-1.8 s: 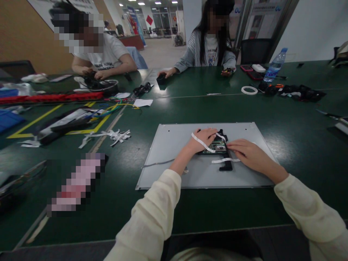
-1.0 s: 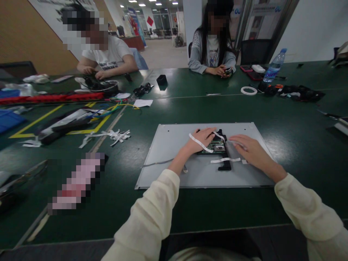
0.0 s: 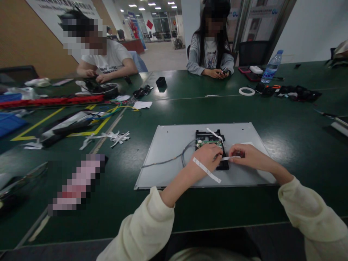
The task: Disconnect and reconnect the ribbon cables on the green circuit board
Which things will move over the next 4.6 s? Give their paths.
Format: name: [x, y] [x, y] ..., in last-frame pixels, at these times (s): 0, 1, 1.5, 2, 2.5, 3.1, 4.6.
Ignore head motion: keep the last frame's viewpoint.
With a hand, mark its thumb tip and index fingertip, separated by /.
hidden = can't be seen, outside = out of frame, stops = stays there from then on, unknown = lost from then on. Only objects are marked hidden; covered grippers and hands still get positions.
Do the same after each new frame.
white tape strip: [207, 170] [208, 171] [209, 173] [210, 175] [212, 176] [207, 173] [199, 140]
left hand: [219, 156]/[224, 157] [223, 159]/[217, 165] [218, 157]/[215, 162] [217, 157]/[213, 160] [218, 159]/[213, 161] [210, 161]/[208, 164] [201, 159]/[196, 165]
right hand: [231, 160]/[230, 160] [231, 159]/[231, 162] [232, 157]/[230, 154] [231, 156]/[229, 153] [230, 157]/[229, 155] [238, 154]/[235, 152] [211, 153]/[205, 150]

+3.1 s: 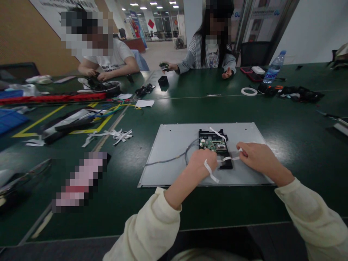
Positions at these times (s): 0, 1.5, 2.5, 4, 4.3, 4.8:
white tape strip: [210, 171] [203, 137] [190, 148] [190, 149] [190, 151] [190, 153]
left hand: [214, 160]/[212, 163] [206, 157]/[200, 163] [188, 143]/[191, 141] [191, 150]/[194, 139] [190, 150]/[194, 139] unknown
right hand: [242, 153]/[239, 151] [217, 151]/[210, 148] [196, 157]/[195, 157] [191, 169]/[189, 160] [192, 170]/[190, 163] [191, 172]/[192, 171]

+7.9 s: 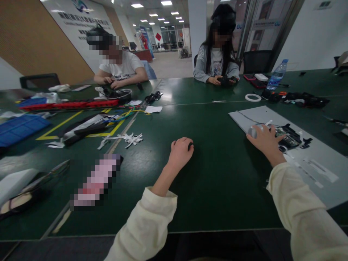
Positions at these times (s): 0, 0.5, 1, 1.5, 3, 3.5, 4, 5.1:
gray metal display panel: [291, 147] [296, 145] [296, 146] [299, 144] [293, 143] stops
green circuit board on black bracket: [288, 138] [294, 137] [291, 137] [295, 136] [291, 133] [292, 130] [293, 128] [244, 130]
white tape strip: [269, 123] [274, 122] [273, 122] [276, 122] stops
white tape strip: [291, 155] [296, 154] [295, 154] [299, 156] [292, 144] [292, 144] hidden hidden
left hand: [192, 146]/[194, 144] [192, 146]/[194, 145] [193, 146]/[195, 145] [193, 147]/[195, 145] [193, 146]/[195, 144] [193, 146]/[195, 145] [193, 147]/[195, 145] [190, 138]/[191, 132]
right hand: [249, 133]/[254, 127] [253, 130]/[261, 124] [254, 132]/[259, 126] [257, 131]/[262, 126] unknown

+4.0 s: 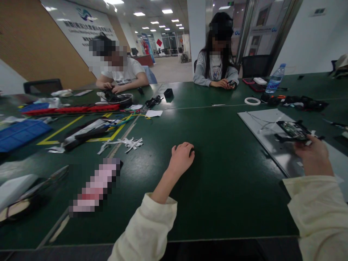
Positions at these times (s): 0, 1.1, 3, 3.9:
green circuit board on black bracket: [294, 131] [244, 135] [209, 160] [207, 157]
left hand: [193, 151]/[196, 149] [190, 143]/[191, 137] [194, 151]/[196, 146] [192, 154]/[194, 148]
right hand: [304, 133]/[307, 136] [255, 130]/[253, 129] unknown

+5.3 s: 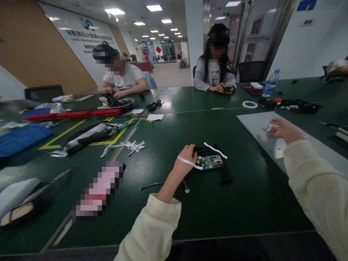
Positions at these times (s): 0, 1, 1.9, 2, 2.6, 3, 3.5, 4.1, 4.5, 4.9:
white tape strip: [269, 128] [177, 166] [176, 161] [176, 164] [182, 168] [179, 165] [183, 168] stops
white tape strip: [190, 162] [182, 158] [182, 158] [182, 158] [186, 161] [185, 159] [186, 160] [187, 161] [189, 168] [190, 168]
left hand: [195, 153]/[196, 148] [195, 153]/[197, 151] [195, 153]/[196, 151] [194, 153]/[196, 152] [194, 153]/[196, 149] [195, 152]/[196, 150] [195, 153]/[196, 148] [198, 153]/[195, 143] [206, 173]/[204, 144] [207, 175]/[204, 145]
right hand: [273, 117]/[268, 122] [186, 169]/[182, 169] [190, 167]/[185, 168] [187, 169]/[183, 170] [192, 182]/[187, 176] [191, 173]/[188, 176] [186, 181]/[185, 175] [208, 175]/[198, 171] unknown

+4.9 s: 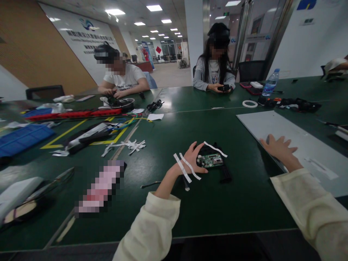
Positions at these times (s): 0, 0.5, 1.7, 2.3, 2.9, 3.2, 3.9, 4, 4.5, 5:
gray metal display panel: [291, 147] [290, 146] [267, 145] [251, 148] [245, 150] [240, 152] [220, 163] [218, 163] stops
green circuit board on black bracket: [210, 159] [210, 158] [210, 152] [210, 149] [210, 148] [210, 147] [208, 147] [207, 147] [208, 149] [213, 153]
white tape strip: [183, 168] [182, 168] [177, 165] [175, 164] [174, 164] [173, 163] [171, 163] [170, 162] [176, 166] [180, 165]
white tape strip: [190, 167] [189, 165] [186, 163] [183, 161] [183, 161] [182, 160] [181, 160] [180, 160] [182, 161] [188, 162]
left hand: [207, 173]/[204, 143] [207, 171]/[204, 142] [206, 166]/[204, 137] [206, 163]/[201, 134] [205, 162]/[201, 134] [205, 162]/[200, 132] [203, 161]/[198, 132] [202, 160]/[197, 132] [204, 163]/[200, 134] [208, 165]/[205, 138]
right hand: [261, 138]/[270, 138] [261, 139]/[270, 137] [239, 149]/[244, 140] [230, 160]/[230, 144] [229, 164]/[226, 148] [228, 170]/[223, 152] [229, 199]/[212, 176] [230, 199]/[212, 177] [235, 185]/[222, 171] [243, 154]/[236, 145]

